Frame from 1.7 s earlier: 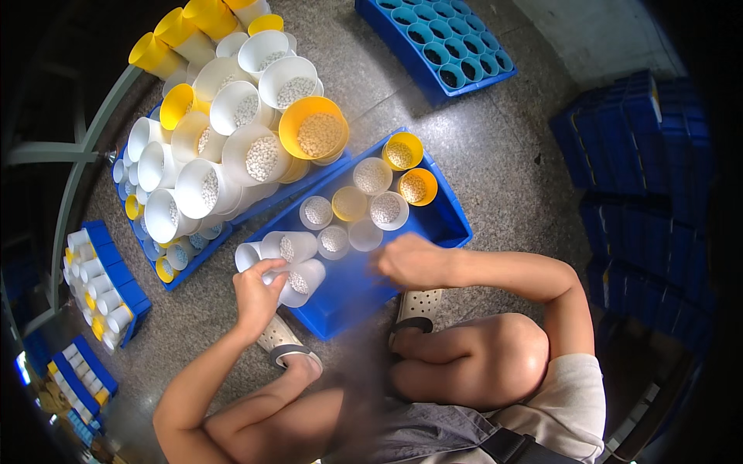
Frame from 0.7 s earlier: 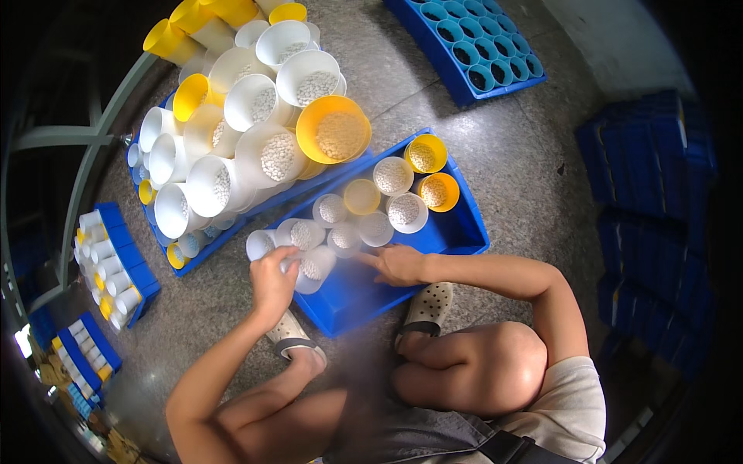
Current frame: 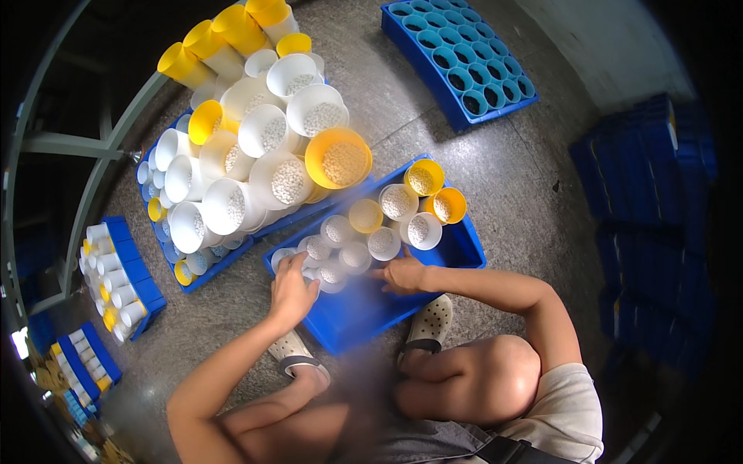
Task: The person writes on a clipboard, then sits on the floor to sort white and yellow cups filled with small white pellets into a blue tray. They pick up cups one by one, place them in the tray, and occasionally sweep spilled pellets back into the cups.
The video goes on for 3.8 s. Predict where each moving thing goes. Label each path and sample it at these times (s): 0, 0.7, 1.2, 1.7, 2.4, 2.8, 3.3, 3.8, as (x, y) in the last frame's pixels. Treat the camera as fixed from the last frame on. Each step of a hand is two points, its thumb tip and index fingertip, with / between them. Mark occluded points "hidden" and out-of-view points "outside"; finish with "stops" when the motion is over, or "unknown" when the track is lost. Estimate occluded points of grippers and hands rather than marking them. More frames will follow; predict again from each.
bunch of white pellet cups: hidden (200, 93) (239, 94) (238, 97) (88, 176) (255, 309) (300, 269) (308, 277)
bunch of white and yellow pellet cups: (279, 56) (279, 56) (288, 61) (292, 64) (398, 28) (385, 257) (356, 239) (364, 237)
left hand: (313, 281)/(305, 253) (127, 99)/(140, 93) (241, 116)/(248, 97) (237, 111)/(240, 96) (77, 202)/(80, 180) (247, 324)/(245, 305) (304, 282)/(301, 266) (317, 291)/(315, 282)
right hand: (382, 289)/(361, 272) (340, 47)/(320, 37) (293, 89)/(285, 75) (299, 83)/(286, 75) (420, 22)/(406, 2) (398, 272)/(380, 259) (370, 252)/(359, 240) (367, 317)/(352, 301)

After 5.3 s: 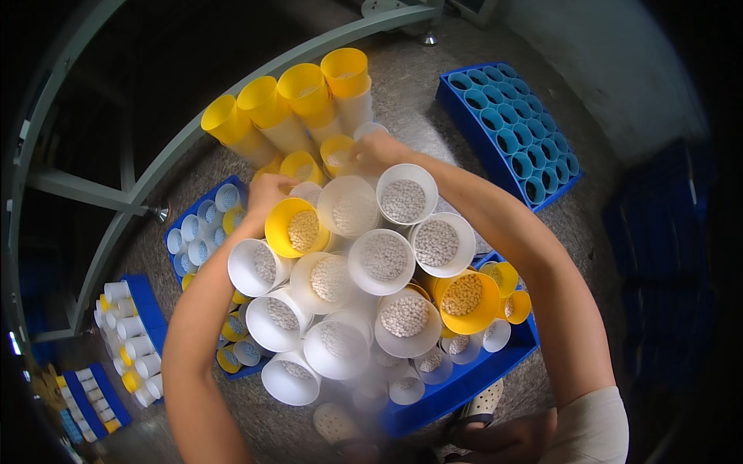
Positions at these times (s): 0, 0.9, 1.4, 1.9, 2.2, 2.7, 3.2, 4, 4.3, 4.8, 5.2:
bunch of yellow and white pellet cups: (296, 177) (324, 447) (436, 355) (434, 338) (441, 343) (449, 342) (447, 341) (440, 354) stops
bunch of white and yellow pellet cups: (354, 151) (524, 310) (505, 311) (514, 302) stops
white pellet cup: hidden hidden (506, 367) (475, 364) (495, 339) (497, 336) (497, 336) (500, 336) stops
left hand: (300, 197)/(295, 183) outside/(293, 460) (437, 371)/(431, 357) (438, 352)/(432, 336) (447, 358)/(445, 342) (454, 353)/(447, 341) (447, 372)/(450, 348) (456, 432)/(459, 421) (326, 435)/(327, 419) (301, 209)/(298, 186) (326, 202)/(319, 189)
right hand: (361, 171)/(351, 158) (533, 321)/(524, 308) (505, 326)/(498, 312) (481, 378)/(469, 367) (503, 341)/(499, 323) (503, 329)/(504, 315) (499, 338)/(506, 318) (503, 356)/(505, 343) (545, 248)/(540, 230) (369, 182)/(353, 169) (362, 186)/(353, 178)

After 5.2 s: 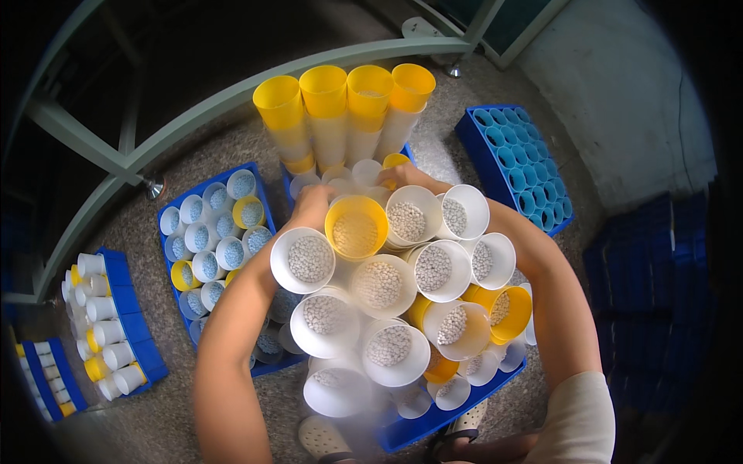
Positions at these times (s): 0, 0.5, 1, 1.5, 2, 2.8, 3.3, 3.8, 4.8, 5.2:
bunch of white pellet cups: (322, 186) (227, 167) outside (349, 386) (365, 389) (365, 384) (365, 384) hidden hidden hidden
bunch of white and yellow pellet cups: (382, 172) (484, 157) (572, 304) (589, 324) (584, 325) (556, 365) (464, 419) (387, 407) (380, 407) (380, 407)
left hand: (344, 209)/(337, 195) (211, 192)/(210, 167) outside (396, 417)/(396, 402) (406, 413)/(402, 396) (440, 391)/(450, 369) (439, 393)/(448, 365) (441, 388)/(450, 356) (468, 387)/(471, 353) (406, 397)/(409, 380)
right hand: (383, 199)/(375, 189) (497, 143)/(494, 122) (579, 297)/(576, 279) (593, 323)/(594, 309) (590, 326)/(589, 313) (567, 360)/(560, 352) (482, 425)/(468, 418) (405, 418)/(388, 406) (503, 364)/(503, 354) (493, 386)/(490, 378)

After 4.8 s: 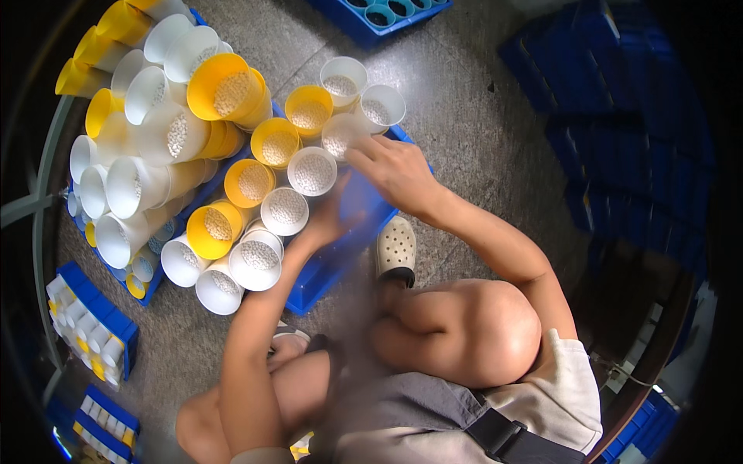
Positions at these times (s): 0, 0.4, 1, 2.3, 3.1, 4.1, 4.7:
left hand: (366, 217)/(355, 174) (311, 248)/(307, 227) (306, 263)/(300, 252) (326, 257)/(327, 253) (329, 248)/(319, 231) (323, 249)/(321, 235) (319, 242)/(316, 235)
right hand: (366, 170)/(353, 156) (383, 205)/(369, 195) (363, 194)/(366, 190) (355, 223)/(352, 221) (345, 240)/(334, 241) (363, 217)/(343, 212) (350, 236)/(343, 237)

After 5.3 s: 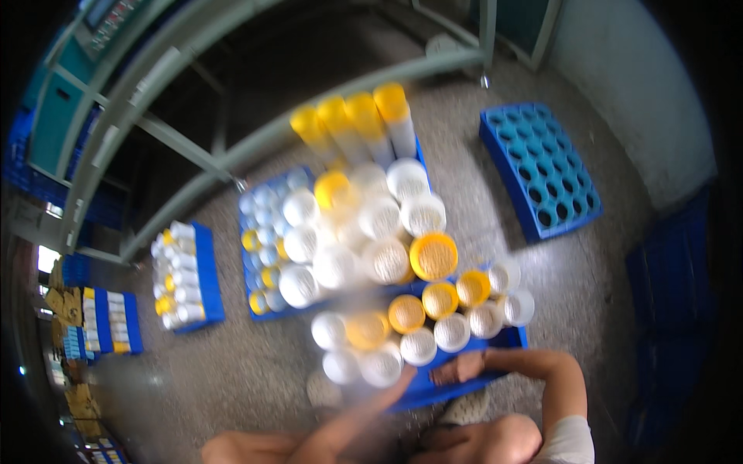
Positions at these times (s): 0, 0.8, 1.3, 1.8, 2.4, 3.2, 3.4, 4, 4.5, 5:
left hand: (415, 375)/(417, 365) (411, 373)/(413, 370) (415, 376)/(418, 373) (408, 370)/(411, 361) (413, 378)/(422, 371) (413, 374)/(418, 366) (409, 371)/(412, 362) (385, 377)/(384, 374) (394, 382)/(394, 383) (389, 381)/(388, 380)
right hand: (452, 384)/(433, 382) (456, 383)/(452, 380) (492, 351)/(483, 340) (450, 377)/(439, 371) (461, 379)/(451, 377) (480, 363)/(479, 358) (496, 337)/(492, 326) (413, 379)/(417, 376) (473, 357)/(472, 354) (465, 373)/(458, 370)

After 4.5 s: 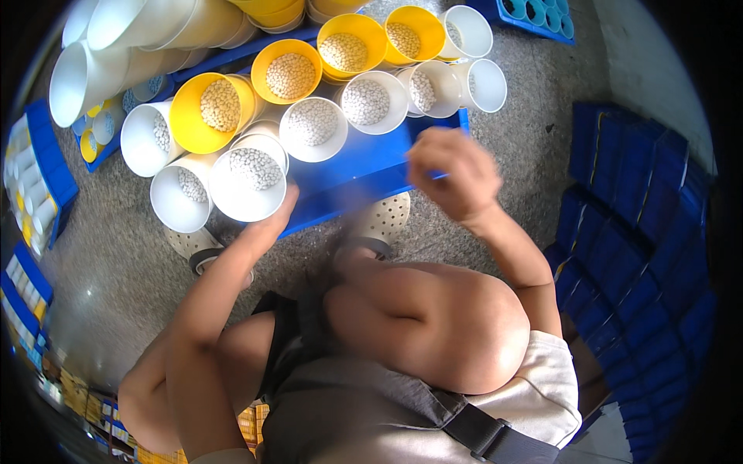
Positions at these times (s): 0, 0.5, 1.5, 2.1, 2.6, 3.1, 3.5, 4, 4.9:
left hand: (283, 188)/(283, 189) (276, 189)/(275, 187) (437, 202)/(462, 187) (225, 316)/(224, 312) (308, 234)/(311, 223) (304, 223)/(305, 219) (312, 233)/(318, 230) (313, 239)/(317, 238) (336, 203)/(345, 200)
right hand: (410, 153)/(415, 149) (384, 173)/(373, 168) (456, 135)/(470, 133) (314, 327)/(313, 325) (338, 228)/(342, 225) (340, 222)/(344, 219) (358, 203)/(365, 199) (366, 188)/(367, 183) (452, 120)/(465, 116)

